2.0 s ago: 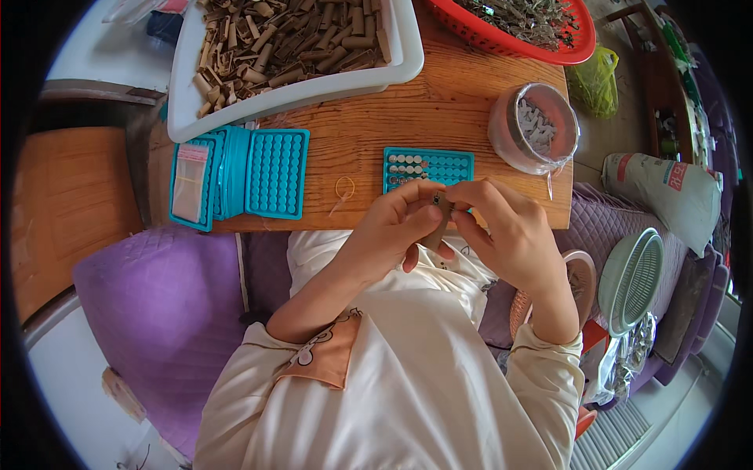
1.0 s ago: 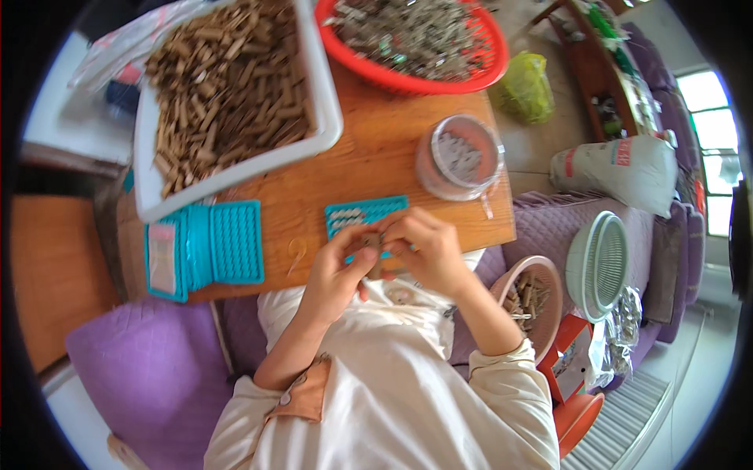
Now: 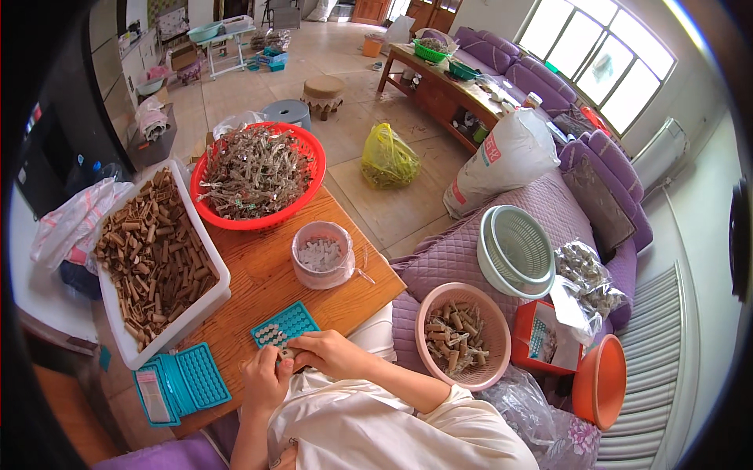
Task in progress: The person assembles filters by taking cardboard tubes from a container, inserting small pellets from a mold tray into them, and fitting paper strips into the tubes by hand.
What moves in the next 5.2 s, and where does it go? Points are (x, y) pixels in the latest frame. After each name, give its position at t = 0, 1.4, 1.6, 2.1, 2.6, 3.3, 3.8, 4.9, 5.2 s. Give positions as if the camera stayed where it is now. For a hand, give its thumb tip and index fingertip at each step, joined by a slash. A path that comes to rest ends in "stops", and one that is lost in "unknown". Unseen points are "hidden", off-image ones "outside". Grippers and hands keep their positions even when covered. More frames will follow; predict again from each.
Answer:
brown half-tube base shell: hidden hidden hidden hidden hidden (209, 319) (218, 338) (228, 334) (230, 334)
LED wire bundle with circuit board: hidden hidden (265, 128) (239, 223) (228, 240) (228, 323) (226, 340) (225, 333) (231, 333)
left hand: (293, 358)/(279, 360) (150, 343)/(148, 341) (139, 324)/(137, 320) (138, 278)/(139, 274) (145, 288)/(137, 283) (201, 324)/(208, 303) (225, 349)/(214, 323) (217, 336)/(217, 320) (219, 335)/(224, 319)
right hand: (300, 360)/(291, 346) (246, 168)/(244, 161) (260, 97)/(255, 96) (219, 196)/(219, 196) (231, 246)/(234, 242) (236, 327)/(235, 322) (234, 339)/(231, 335) (253, 336)/(252, 329) (257, 338)/(253, 326)

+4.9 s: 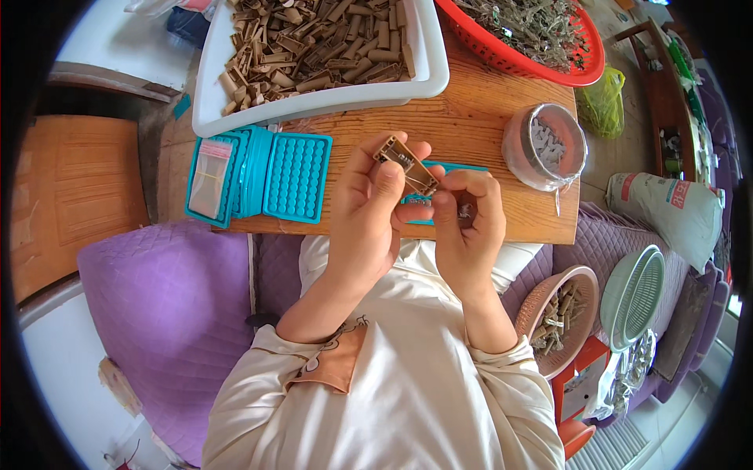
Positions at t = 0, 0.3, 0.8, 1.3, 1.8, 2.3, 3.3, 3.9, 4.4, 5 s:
brown half-tube base shell: (407, 166) (404, 164) (422, 188) (391, 196) (408, 212) (400, 213) (403, 213) (403, 210) (402, 209) (332, 197)
LED wire bundle with circuit board: (402, 161) (401, 160) (422, 182) (391, 187) (408, 204) (401, 203) (405, 202) (404, 199) (402, 205) (331, 183)
left hand: (394, 161)/(402, 135) (388, 156)/(405, 136) (423, 184)/(426, 157) (392, 191)/(393, 166) (415, 218)/(418, 193) (401, 205)/(411, 194) (405, 203)/(417, 197) (405, 204)/(414, 191) (408, 215)/(412, 196) (337, 186)/(348, 172)
right hand: (438, 189)/(448, 182) (431, 190)/(440, 172) (440, 189)/(444, 175) (452, 214)/(452, 203) (422, 213)/(426, 204) (445, 187)/(455, 169) (455, 187)/(453, 176) (429, 193)/(431, 181) (420, 207)/(417, 201) (304, 73)/(300, 59)

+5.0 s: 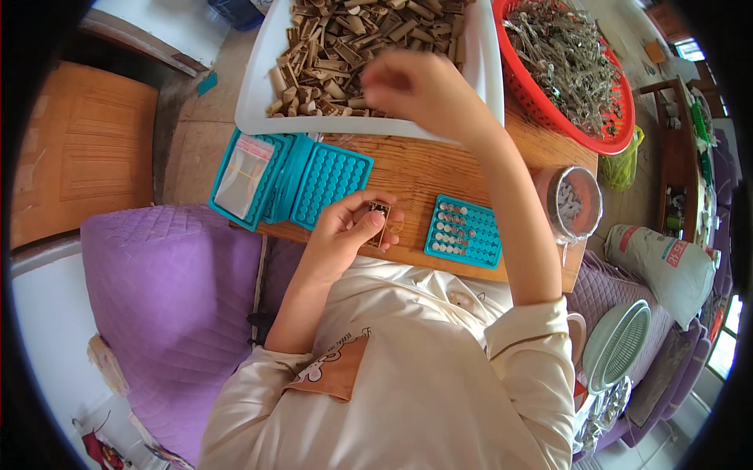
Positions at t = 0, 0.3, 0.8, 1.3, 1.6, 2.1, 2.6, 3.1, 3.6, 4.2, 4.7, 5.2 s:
brown half-tube base shell: (376, 223) (381, 230) (393, 222) (406, 207) (427, 218) (438, 224) (457, 229) (450, 210) (466, 230) (474, 246) (472, 254) (468, 260)
LED wire bundle with circuit board: (378, 210) (382, 221) (394, 211) (402, 198) (428, 215) (415, 200) (433, 224) (450, 248) (465, 270) hidden hidden hidden
brown half-tube cover shell: hidden hidden hidden (485, 132) (458, 220) (444, 228) (457, 235) (450, 218) (473, 231) (479, 247) (477, 255) (473, 261)
small white plastic tab: hidden hidden hidden hidden hidden hidden hidden hidden (583, 189) (492, 236) (487, 244) (481, 251)
left hand: (386, 215)/(394, 201) (385, 229)/(393, 208) (400, 219)/(406, 197) (392, 198)/(403, 171) (423, 225)/(424, 187) (456, 246)/(449, 206) (471, 245)/(471, 224) (445, 217)/(462, 203) (455, 211)/(476, 207) (469, 225)/(491, 225) (468, 235)/(485, 231) (469, 242)/(482, 240)
right hand: (374, 96)/(371, 78) (345, 50)/(336, 42) (359, 36)/(342, 28) (494, 148)/(499, 132) (458, 243)/(471, 225) (439, 247)/(451, 228) (438, 254)/(443, 239) (555, 188)/(556, 178) (584, 190)/(580, 187) (500, 233)/(498, 233) (492, 242)/(491, 240) (487, 251)/(487, 250)

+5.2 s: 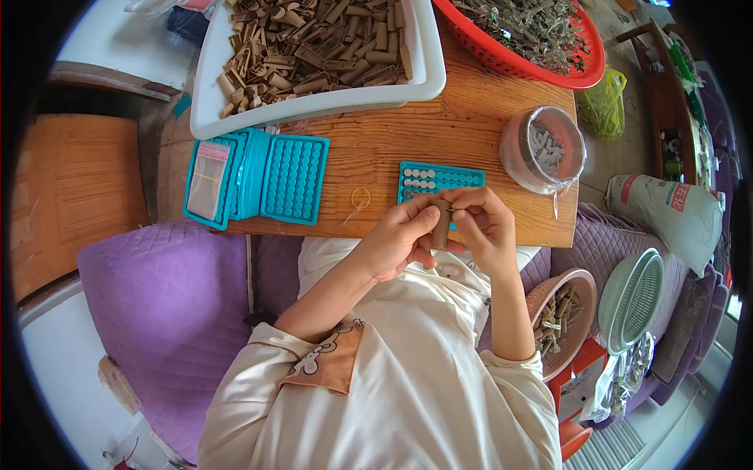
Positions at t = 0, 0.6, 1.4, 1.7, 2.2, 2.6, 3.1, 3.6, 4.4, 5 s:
brown half-tube base shell: (438, 223) (506, 255) hidden hidden hidden hidden hidden hidden hidden hidden
brown half-tube cover shell: (444, 223) (508, 255) hidden hidden hidden hidden hidden hidden hidden hidden
brown half-tube base shell: hidden hidden hidden hidden (347, 68) (390, 187) (379, 197) (378, 193) (395, 200) (396, 192)
LED wire bundle with circuit board: hidden hidden hidden hidden (589, 68) (523, 114) (427, 185) (436, 184) (393, 204) (387, 183)
left hand: (434, 203)/(451, 200) (492, 234)/(502, 221) (336, 63)/(337, 55) (338, 31)/(335, 27) (342, 59)/(340, 23) (439, 195)/(428, 169) (429, 200)/(416, 167) (374, 183)/(383, 147) (396, 215)/(401, 158) (388, 188)/(390, 156)
right hand: (457, 210)/(456, 209) (522, 258)/(527, 242) (552, 54)/(563, 39) (572, 16)/(574, 10) (579, 65)/(600, 40) (442, 184)/(435, 160) (437, 191)/(437, 168) (435, 196)/(445, 179) (409, 233)/(407, 213) (417, 220)/(431, 195)

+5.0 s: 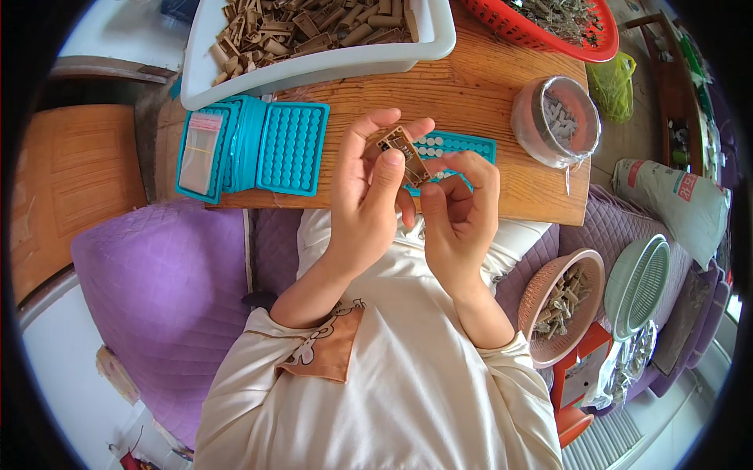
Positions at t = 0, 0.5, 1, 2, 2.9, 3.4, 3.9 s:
brown half-tube base shell: (404, 156) (397, 166) (409, 196) (388, 193) (398, 198) (397, 203) (411, 207)
LED wire bundle with circuit board: (394, 146) (394, 158) (408, 194) (387, 182) (397, 186) (397, 189) (409, 197)
left hand: (395, 150)/(397, 117) (383, 155)/(395, 133) (411, 202)/(416, 177) (388, 189)/(393, 165) (398, 194)/(406, 177) (395, 191)/(408, 180) (414, 205)/(421, 185)
right hand: (426, 188)/(442, 160) (422, 190)/(431, 153) (409, 204)/(419, 184) (459, 167)/(453, 153) (417, 199)/(414, 191) (451, 182)/(454, 164) (423, 204)/(424, 195)

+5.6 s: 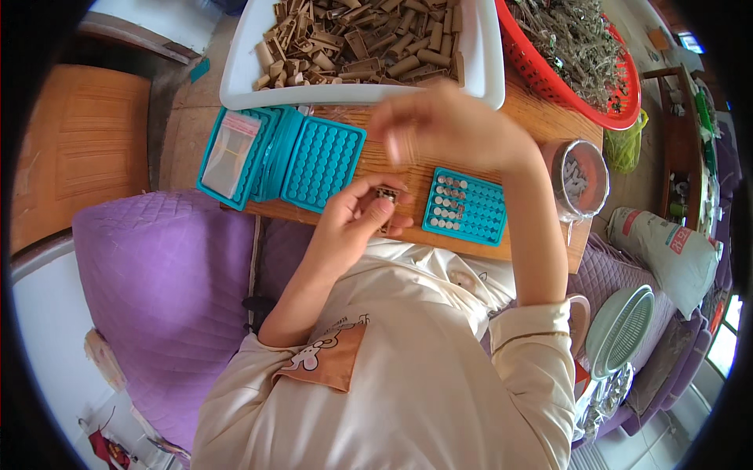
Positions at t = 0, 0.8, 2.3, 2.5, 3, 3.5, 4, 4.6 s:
brown half-tube base shell: (385, 208) (371, 180) (479, 213) (482, 212) (483, 206) (487, 216) (484, 217) (486, 232)
LED wire bundle with circuit board: (386, 195) (367, 170) (464, 174) (466, 186) hidden hidden hidden hidden
brown half-tube cover shell: hidden (405, 88) (479, 223) (483, 218) (482, 212) (491, 221) (491, 216) (491, 233)
small white plastic tab: hidden hidden hidden hidden hidden hidden (601, 177) (503, 222)
left hand: (392, 204)/(400, 188) (357, 174)/(370, 148) (489, 233)/(487, 200) (495, 230)/(494, 208) (484, 221)/(491, 206) (493, 225)/(500, 208) (475, 192)/(493, 186) (487, 210)/(498, 221)
right hand: (385, 156)/(385, 135) (409, 113)/(420, 80) (455, 230)/(467, 210) (456, 227)/(464, 212) (586, 177)/(585, 162) (589, 176)/(582, 162) (601, 179)/(603, 173) (512, 228)/(516, 222)

